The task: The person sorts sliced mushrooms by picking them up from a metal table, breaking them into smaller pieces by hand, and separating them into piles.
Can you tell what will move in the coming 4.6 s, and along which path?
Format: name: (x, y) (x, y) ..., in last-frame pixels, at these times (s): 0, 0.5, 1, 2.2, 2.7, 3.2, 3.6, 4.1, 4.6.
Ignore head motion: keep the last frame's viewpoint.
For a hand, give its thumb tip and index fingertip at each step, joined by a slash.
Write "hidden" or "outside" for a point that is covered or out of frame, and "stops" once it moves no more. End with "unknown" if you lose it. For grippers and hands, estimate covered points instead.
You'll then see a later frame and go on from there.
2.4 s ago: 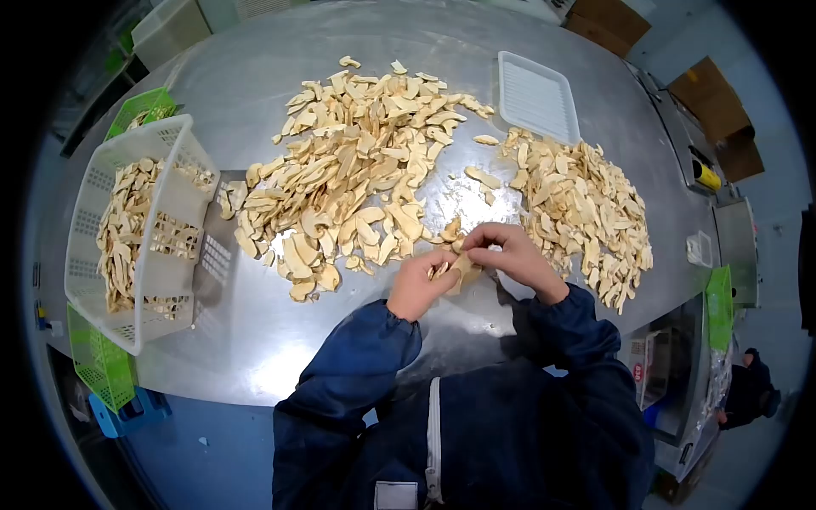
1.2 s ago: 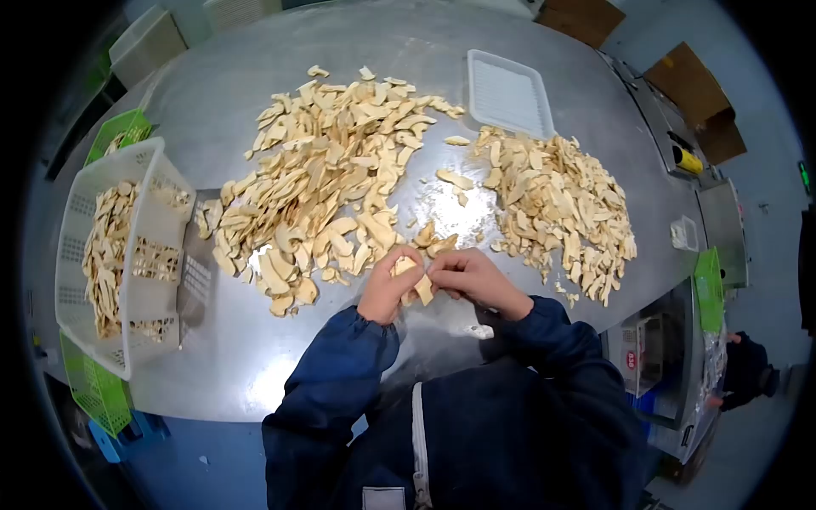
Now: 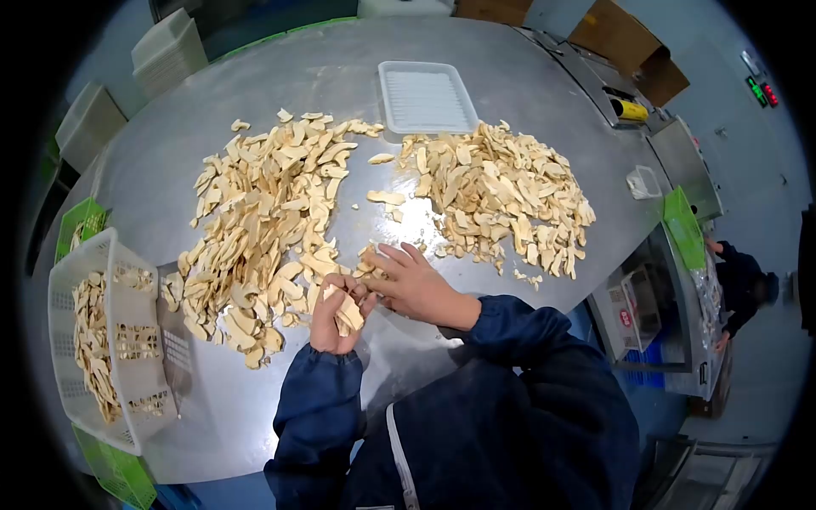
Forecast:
curved mushroom cap slice: hidden hidden (459, 178) (369, 289) (372, 292) (356, 290) (361, 296) hidden hidden
left hand: (338, 292)/(340, 278) (349, 296)/(356, 276) (354, 297)/(358, 279) (367, 301)/(366, 281) (375, 305)/(376, 285) (358, 298)/(362, 279) (348, 292)/(363, 267) (349, 294)/(360, 272) (350, 295)/(361, 273)
right hand: (389, 299)/(374, 284) (482, 177)/(486, 171) (472, 182)/(477, 184) (382, 280)/(386, 289) (382, 289)/(381, 294) (407, 276)/(399, 275) (486, 224)/(492, 221) (491, 214)/(494, 210) (448, 267)/(451, 251)

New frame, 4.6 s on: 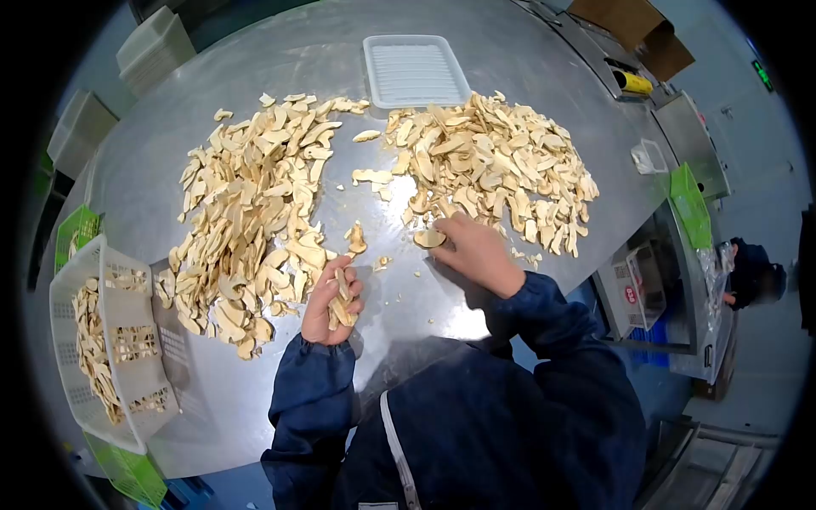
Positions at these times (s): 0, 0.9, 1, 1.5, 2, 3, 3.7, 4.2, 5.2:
handful of dried mushroom slices: (340, 303) (340, 304) (341, 304) (340, 304) (341, 302) (374, 331) (325, 296) (320, 296) (333, 298)
brownish mushroom piece: (356, 237) (356, 237) (356, 237) (356, 237) (356, 237) (356, 237) (356, 237) (356, 237) (375, 197)
narrow mushroom slice: hidden hidden hidden (498, 212) (431, 223) (312, 259) hidden hidden hidden
curved mushroom slice: hidden hidden hidden hidden hidden hidden (341, 234) (327, 285) (334, 286)
left hand: (333, 282)/(345, 258) (333, 281)/(346, 258) (333, 282)/(346, 259) (334, 284)/(346, 260) (326, 276)/(343, 253) (390, 328)/(404, 301) (317, 276)/(318, 246) (319, 285)/(309, 249) (317, 282)/(330, 250)
right hand: (438, 247)/(441, 230) (520, 173)/(519, 163) (518, 175)/(516, 168) (506, 209)/(509, 207) (429, 222)/(424, 237) (321, 260)/(325, 246) (370, 237)/(375, 249) (347, 294)/(351, 303) (384, 223)/(381, 210)

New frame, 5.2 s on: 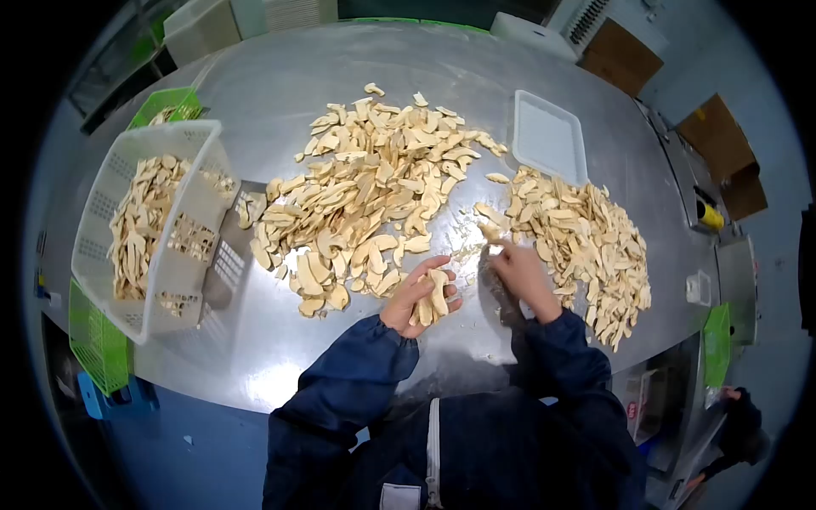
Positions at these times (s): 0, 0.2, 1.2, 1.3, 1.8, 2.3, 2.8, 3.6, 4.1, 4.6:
handful of dried mushroom slices: (432, 300) (437, 303) (426, 285) (430, 289) (427, 290) (431, 293) (442, 307) stops
left hand: (431, 281)/(445, 259) (438, 284)/(458, 263) (408, 260)/(431, 243) (413, 262)/(437, 246) (406, 263)/(435, 250) (410, 262)/(438, 250) (430, 269)/(460, 267) (430, 270)/(462, 270) unknown
right hand: (494, 258)/(493, 247) (471, 218)/(464, 199) (477, 222)/(464, 220) (496, 204)/(488, 202) (469, 233)/(468, 226) (474, 245)/(482, 237) (475, 243)/(479, 236) (478, 221)/(490, 203) (544, 204)/(550, 188) (545, 216)/(549, 212)

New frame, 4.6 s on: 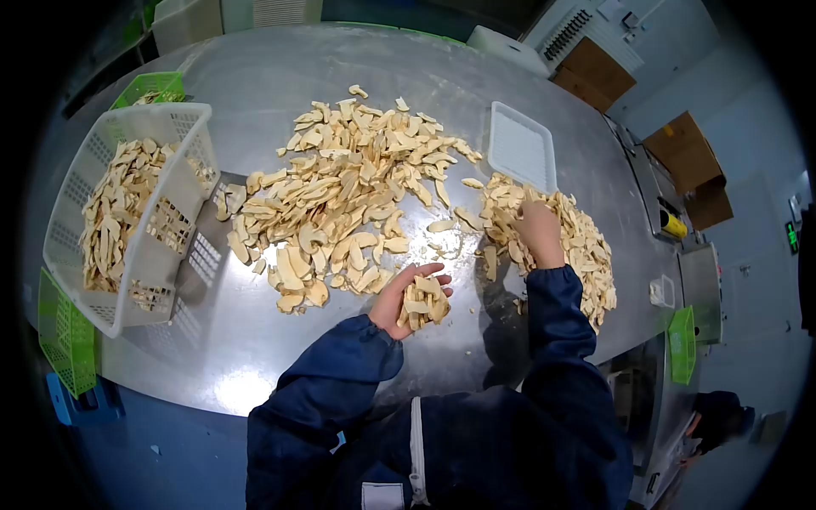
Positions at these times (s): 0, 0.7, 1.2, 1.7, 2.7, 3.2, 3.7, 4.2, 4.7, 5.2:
long mushroom slice: hidden (449, 248) (442, 287) (441, 290) (435, 279) (432, 278) (436, 282) (432, 281) (424, 277) (425, 275)
short pale mushroom slice: (441, 226) (441, 226) (441, 226) (441, 226) (441, 226) (441, 226) (441, 226) (441, 226) (439, 237) (437, 250)
left hand: (410, 264)/(439, 266) (424, 277)/(432, 267) (436, 290)/(439, 289) (434, 294)/(440, 292) (426, 282)/(436, 275) (422, 279)/(435, 274) (427, 283)/(435, 279) (425, 279)/(435, 278) (416, 276)/(425, 270) (418, 273)/(429, 269)
right hand: (518, 219)/(522, 216) (457, 263)/(458, 263) (454, 292)/(454, 292) (454, 287)/(455, 293) (451, 282)/(448, 282) (449, 287)/(449, 284) (461, 290)/(461, 291) (454, 289)/(459, 289) (437, 227)/(434, 217) (452, 247)/(451, 249)

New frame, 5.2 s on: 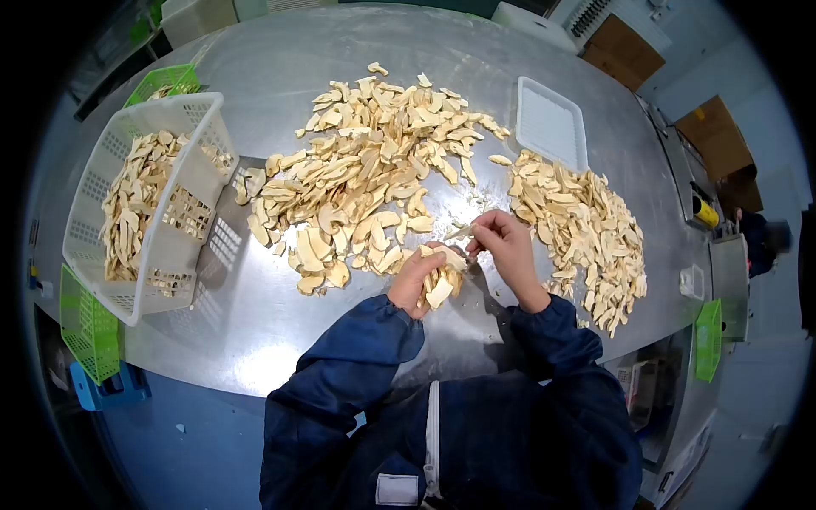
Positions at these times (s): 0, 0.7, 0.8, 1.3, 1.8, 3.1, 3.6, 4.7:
short pale mushroom slice: (460, 231) (438, 242) (434, 239) (440, 245) hidden hidden hidden hidden
left hand: (441, 254)/(453, 249) (429, 249)/(440, 242) (424, 247)/(437, 239) (428, 248)/(441, 242) (444, 258)/(451, 250) (440, 255)/(446, 240) (453, 268)/(460, 261) (349, 259)/(329, 240)
right hand: (476, 228)/(475, 230) (479, 256)/(479, 251) (475, 261)/(473, 247) (461, 265)/(458, 269) (470, 256)/(470, 256) (478, 258)/(475, 263) (478, 275)/(478, 275) (477, 256)/(478, 258)

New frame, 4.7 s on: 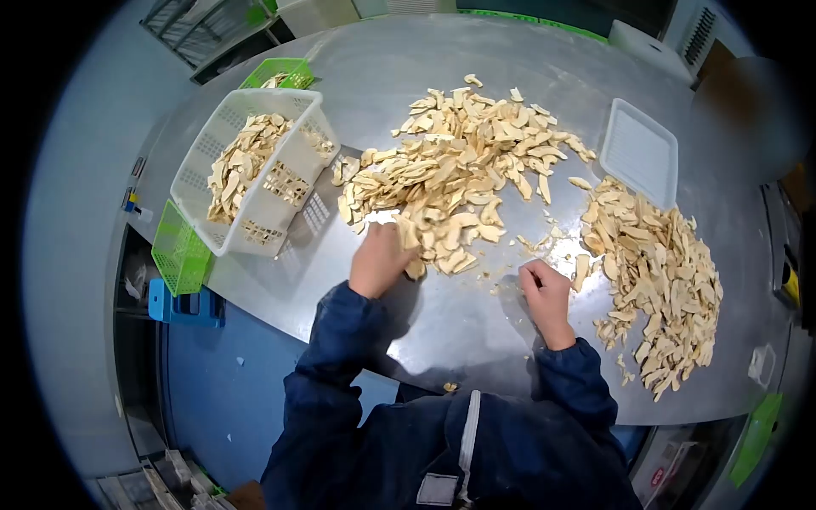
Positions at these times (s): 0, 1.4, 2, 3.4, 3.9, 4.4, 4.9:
small mushroom fragment: hidden hidden hidden (523, 302) (555, 263) (548, 267) (539, 271)
left hand: (409, 248)/(395, 228) (505, 272)/(506, 261) (501, 269)/(514, 259) (461, 312)/(466, 302) (458, 272)/(456, 267) (498, 281)/(504, 265) (499, 279)/(502, 271)
right hand: (524, 272)/(525, 274) (525, 272)/(523, 274) (526, 265)/(528, 269) (520, 312)/(507, 302) (537, 264)/(532, 257) (530, 267)/(523, 260) (518, 275)/(517, 271)

